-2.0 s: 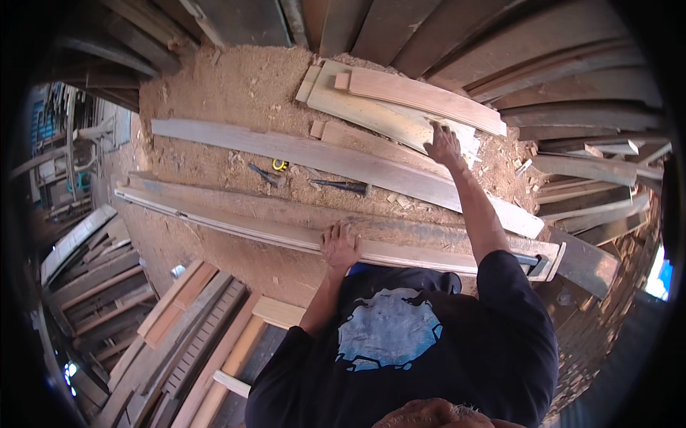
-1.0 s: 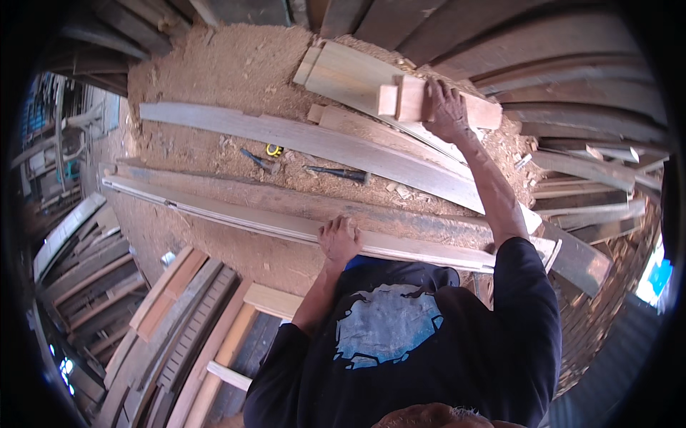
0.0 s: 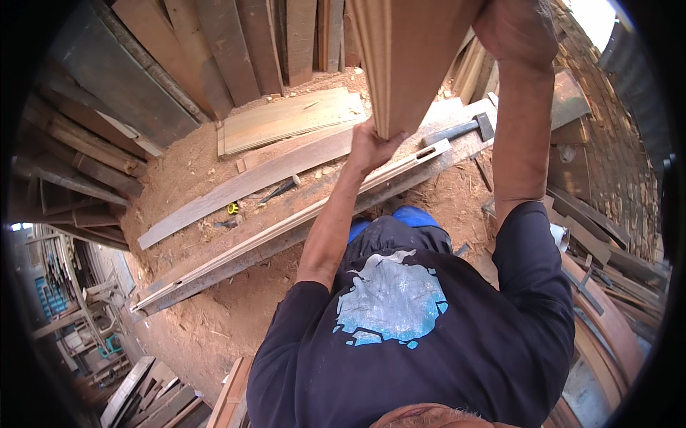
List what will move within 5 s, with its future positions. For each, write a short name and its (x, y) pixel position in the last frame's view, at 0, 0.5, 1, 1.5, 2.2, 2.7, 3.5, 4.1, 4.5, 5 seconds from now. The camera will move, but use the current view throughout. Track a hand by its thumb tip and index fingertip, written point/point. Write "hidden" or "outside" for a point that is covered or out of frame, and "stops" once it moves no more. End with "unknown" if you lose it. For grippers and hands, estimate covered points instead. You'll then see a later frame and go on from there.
reddish wooden plank with tenon: (416, 48) (448, 73) (440, 67) (440, 66) (445, 75) (455, 82) (476, 81) (453, 80) (428, 67) (416, 69)
left hand: (406, 133)/(401, 121) (423, 143)/(423, 131) (420, 143)/(420, 138) (421, 151)/(422, 143) (408, 164)/(408, 152) (412, 165)/(413, 154) (414, 164)/(414, 149) (413, 163)/(410, 148) (413, 161)/(410, 155) (406, 163)/(408, 154)

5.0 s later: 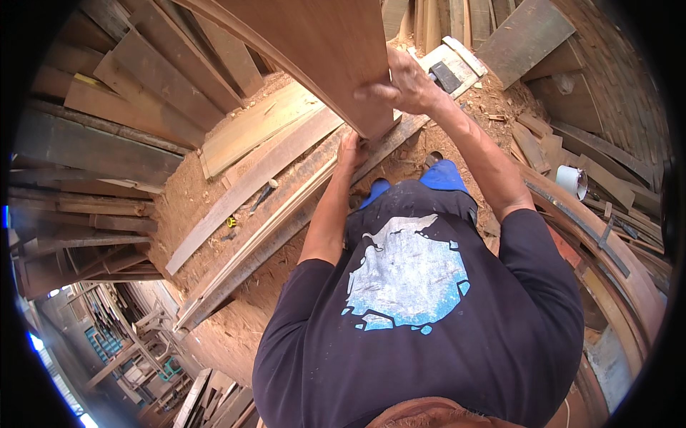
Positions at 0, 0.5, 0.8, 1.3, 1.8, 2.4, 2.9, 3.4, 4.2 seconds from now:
reddish wooden plank with tenon: (322, 51) (265, 69) (251, 74) (238, 77) (425, 31) (473, 91) (436, 126) (438, 133) (455, 132)
left hand: (365, 143)/(364, 132) (368, 143)/(366, 130) (368, 145)/(365, 132) (368, 140)/(364, 129) (372, 147)/(370, 133) (380, 150)/(375, 135) (380, 151)/(374, 139) (379, 152)/(374, 136) (381, 148)/(378, 131)
right hand: (356, 91)/(361, 49) (401, 123)/(392, 104) (391, 127)/(380, 110) (393, 124)/(381, 111) outside outside outside outside outside

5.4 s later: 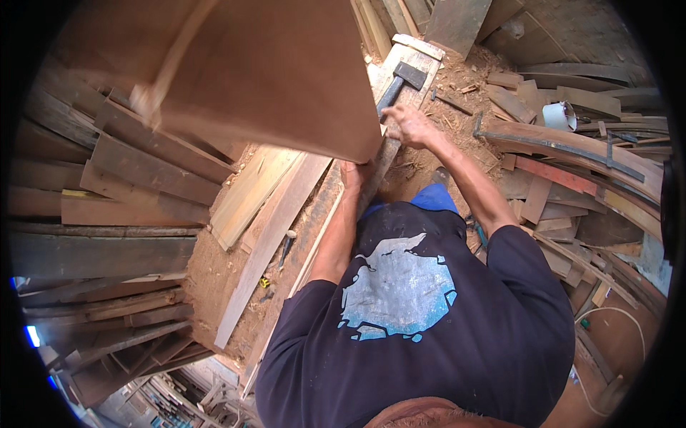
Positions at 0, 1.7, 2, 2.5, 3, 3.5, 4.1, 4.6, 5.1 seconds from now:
reddish wooden plank with tenon: (279, 80) (441, 46) (423, 75) (429, 115) (426, 93) (359, 80) (343, 22) (254, 200) (259, 211)
left hand: (368, 154)/(366, 146) (375, 159)/(368, 153) (377, 161)/(371, 148) (381, 164)/(370, 151) (385, 165)/(366, 143) (362, 190)/(342, 153) (348, 162)/(308, 139) (295, 192)/(289, 188) (260, 209)/(264, 211)
right hand: (388, 136)/(384, 111) (395, 109)/(380, 77) (444, 36)/(373, 12) (389, 38)/(361, 49) (384, 37)/(362, 51) (358, 50)/(341, 53) outside (246, 174)/(252, 152) (363, 155)/(372, 144)

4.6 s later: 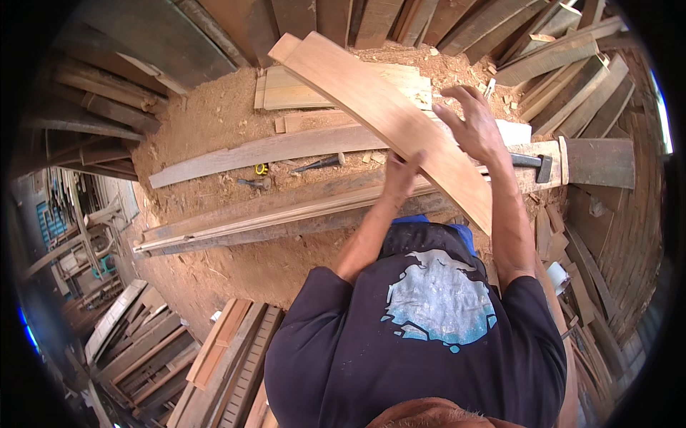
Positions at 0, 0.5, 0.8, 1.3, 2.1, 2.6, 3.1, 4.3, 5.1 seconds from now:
reddish wooden plank with tenon: (391, 120) (335, 111) (334, 113) (334, 113) (334, 113) (334, 113) (334, 113) hidden hidden
dark-handled hatchet: (530, 163) (530, 163) (530, 163) (530, 163) (535, 149) (529, 199) (553, 241) (496, 287) (468, 288)
wooden-handled chisel: (253, 183) (253, 183) (253, 183) (253, 183) (257, 182) (287, 174) (383, 156) (502, 297) (469, 313)
left hand: (423, 152)/(414, 139) (332, 107)/(329, 110) (333, 128)/(332, 131) (278, 186)/(273, 188) (269, 179)/(265, 184) (277, 165)/(280, 168) (361, 155)/(354, 148) (456, 173)/(458, 153) (458, 170)/(461, 152)
right hand: (439, 108)/(451, 94) (477, 180)/(487, 178) (477, 189)/(486, 186) (490, 181)/(494, 183) (536, 138)/(534, 149) (524, 205)/(529, 199) (541, 251)/(544, 234) (488, 278)/(486, 276) (456, 281)/(455, 280)

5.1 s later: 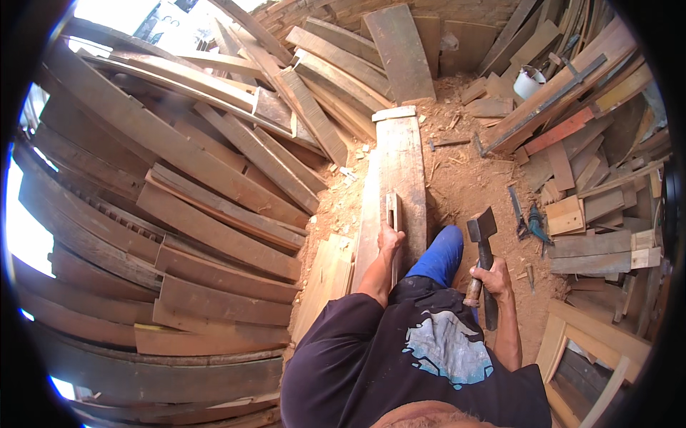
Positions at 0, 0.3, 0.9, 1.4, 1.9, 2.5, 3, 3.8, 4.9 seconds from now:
dark-handled hatchet: (486, 257) (463, 260) (436, 287) (441, 234) (456, 279) (443, 210) (445, 193) (420, 198) (444, 227)
wooden-handled chisel: (475, 287) (452, 291) (439, 256) (386, 190) (399, 189) (415, 197) (405, 199) (389, 204) (394, 187)
left hand: (399, 234)/(387, 227) (397, 236)/(384, 228) (420, 260)/(420, 227) (405, 198)/(404, 192) (415, 194)/(413, 184) (426, 203)/(428, 195) (418, 205)/(418, 193) (405, 209)/(403, 197) (411, 193)/(410, 188)
right hand: (473, 271)/(477, 268) (451, 276)/(456, 274) (438, 250)/(435, 252) (426, 239)/(433, 240) (439, 268)/(455, 251) (430, 224)/(442, 223) (425, 203)/(434, 200) (418, 219)/(427, 206) (422, 229)/(432, 225)

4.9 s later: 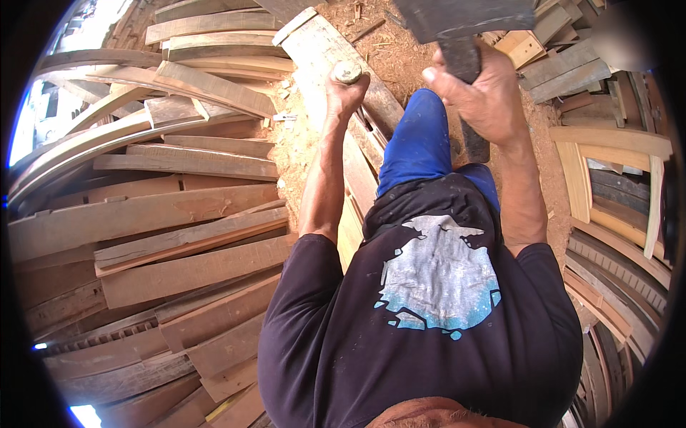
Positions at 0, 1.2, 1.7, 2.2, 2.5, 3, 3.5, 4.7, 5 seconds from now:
dark-handled hatchet: (461, 51) (421, 27) (380, 72) (374, 73) (377, 94) (421, 121) (456, 123) (394, 83) (403, 30)
wooden-handled chisel: (346, 75) (359, 97) (354, 102) (354, 110) (356, 108) (341, 83) (357, 74) (359, 101) (349, 96)
left hand: (367, 74)/(363, 69) (371, 88)/(373, 83) (374, 104)/(367, 94) (376, 110)/(371, 102) (371, 105)/(368, 96) (360, 77)/(352, 72) (377, 74)/(367, 67) (381, 95)/(372, 82) (364, 90)/(358, 81)
right hand: (430, 73)/(437, 65) (398, 46)/(407, 36) (391, 95)/(388, 73) (384, 95)/(387, 78) (386, 104)/(387, 84) (398, 140)/(401, 124) (423, 132)/(428, 130) (403, 105)/(400, 84) (370, 68)/(376, 46)

